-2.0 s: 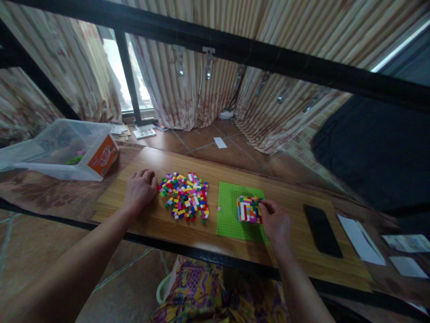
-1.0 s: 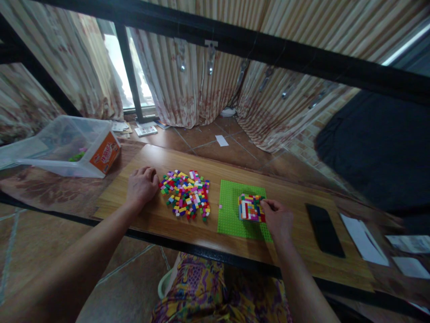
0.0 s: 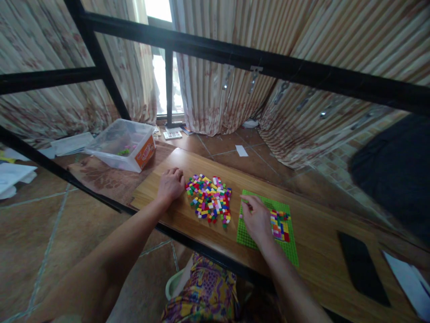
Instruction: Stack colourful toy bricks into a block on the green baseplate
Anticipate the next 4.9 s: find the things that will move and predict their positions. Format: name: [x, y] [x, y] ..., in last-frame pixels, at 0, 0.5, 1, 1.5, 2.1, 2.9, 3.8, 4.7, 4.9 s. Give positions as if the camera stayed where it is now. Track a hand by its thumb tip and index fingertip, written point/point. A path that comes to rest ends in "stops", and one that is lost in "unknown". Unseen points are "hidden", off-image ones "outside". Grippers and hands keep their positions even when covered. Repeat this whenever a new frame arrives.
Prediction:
small dark blue brick: hidden hidden [232, 206] [268, 225] [288, 219] [286, 219] hidden hidden hidden
right hand: [244, 202]/[238, 198] [229, 197]/[221, 195] [235, 210]/[228, 205] [271, 231]/[265, 226] [290, 220]/[288, 219] [287, 218]/[285, 221] [287, 216]/[285, 217] [213, 225]/[209, 222] [204, 223]/[200, 219]

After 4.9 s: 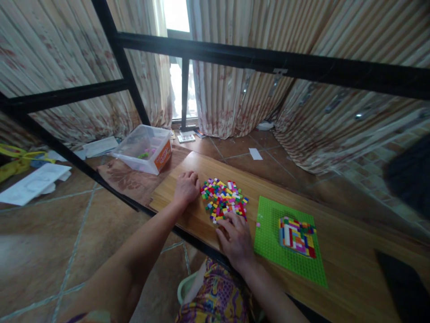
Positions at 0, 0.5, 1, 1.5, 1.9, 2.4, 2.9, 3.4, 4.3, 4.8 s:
small yellow brick: hidden hidden hidden [247, 218] [316, 244] [320, 238] [315, 233] [309, 232] hidden hidden
right hand: [220, 228]/[216, 224] [226, 210]/[223, 208] [211, 206]/[210, 201] [242, 225]/[246, 218] [316, 247]/[316, 242] [317, 234]/[315, 231] [316, 236]/[318, 226] [308, 234]/[309, 229] [314, 227]/[314, 229] [308, 226]/[307, 227]

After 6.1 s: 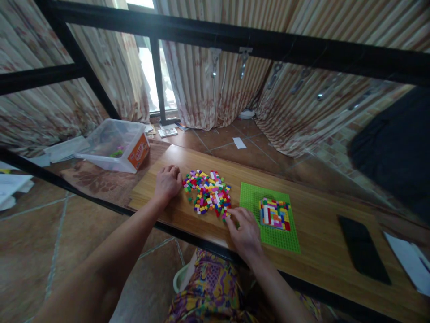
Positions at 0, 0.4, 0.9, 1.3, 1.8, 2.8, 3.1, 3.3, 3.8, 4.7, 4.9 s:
right hand: [228, 217]/[225, 214] [224, 211]/[220, 209] [265, 221]/[259, 215] [299, 219]/[292, 213] [289, 211]/[284, 204] [289, 206]/[284, 204] [288, 205]/[283, 204] [287, 205]/[284, 205] [300, 208]/[293, 208] [234, 202]/[226, 199] [234, 192]/[223, 188]

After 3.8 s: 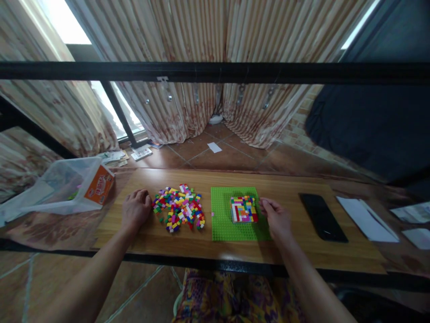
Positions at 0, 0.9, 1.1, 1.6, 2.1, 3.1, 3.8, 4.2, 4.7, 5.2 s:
small lime green brick: hidden hidden hidden hidden hidden hidden [238, 222] [262, 206] [256, 201] hidden
right hand: [263, 200]/[260, 200] [205, 210]/[198, 210] [205, 200]/[195, 199] [200, 196]/[194, 198] [195, 197]/[193, 199] [213, 218]/[210, 220] [240, 226]/[236, 218] [263, 208]/[260, 204] [258, 203]/[253, 199] [258, 204]/[253, 199]

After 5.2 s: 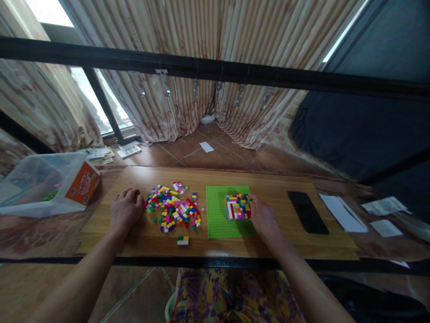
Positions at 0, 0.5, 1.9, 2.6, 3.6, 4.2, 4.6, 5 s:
right hand: [252, 202]/[247, 197] [250, 203]/[247, 197] [250, 202]/[247, 202] [255, 204]/[253, 199] [202, 219]/[197, 222] [195, 215]/[193, 220] [202, 216]/[200, 222] [207, 224]/[205, 229]

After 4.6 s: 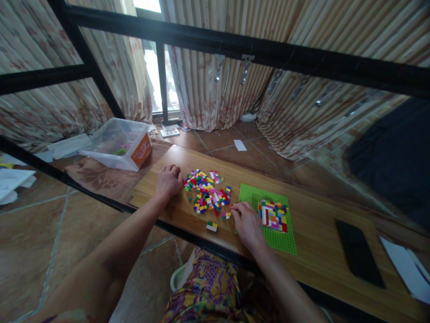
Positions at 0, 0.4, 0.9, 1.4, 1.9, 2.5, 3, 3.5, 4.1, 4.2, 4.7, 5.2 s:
small pink brick: hidden hidden hidden hidden [246, 224] [262, 245] [275, 247] [295, 250] [306, 258] [306, 258] [287, 245] [288, 207]
small red brick: hidden hidden hidden hidden [235, 212] [235, 212] [255, 226] [291, 250] [300, 258] [297, 257] hidden hidden
left hand: [181, 173]/[182, 172] [181, 173]/[182, 172] [181, 173]/[182, 172] [181, 174]/[182, 172] [176, 170]/[178, 168] [233, 215]/[238, 211] [245, 216]/[247, 218] [294, 253]/[294, 258] [304, 261]/[307, 264] [301, 261]/[303, 263] [285, 248]/[283, 244] [271, 266]/[272, 269]
right hand: [234, 209]/[230, 213] [237, 218]/[232, 222] [240, 208]/[233, 206] [239, 205]/[234, 207] [250, 226]/[243, 224] [266, 250]/[260, 249] [282, 249]/[274, 244] [304, 253]/[297, 247] [318, 264]/[309, 256] [318, 265]/[308, 257] [298, 249]/[289, 243] [295, 211]/[284, 210]

